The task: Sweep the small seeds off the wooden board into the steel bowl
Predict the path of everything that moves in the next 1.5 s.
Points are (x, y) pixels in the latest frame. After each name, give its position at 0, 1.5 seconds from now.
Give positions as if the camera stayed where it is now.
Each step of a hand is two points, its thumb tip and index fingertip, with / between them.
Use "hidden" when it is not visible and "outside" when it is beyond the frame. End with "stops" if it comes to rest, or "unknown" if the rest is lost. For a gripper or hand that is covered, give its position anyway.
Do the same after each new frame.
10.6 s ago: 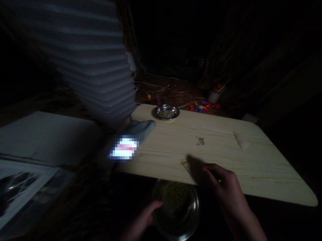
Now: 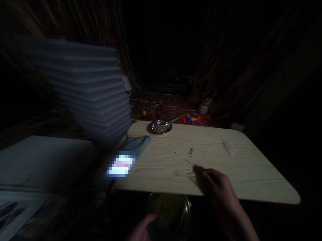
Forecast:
small clear plastic scraper: (195, 177) (183, 169)
right hand: (203, 175)/(200, 177) (193, 165)/(190, 167)

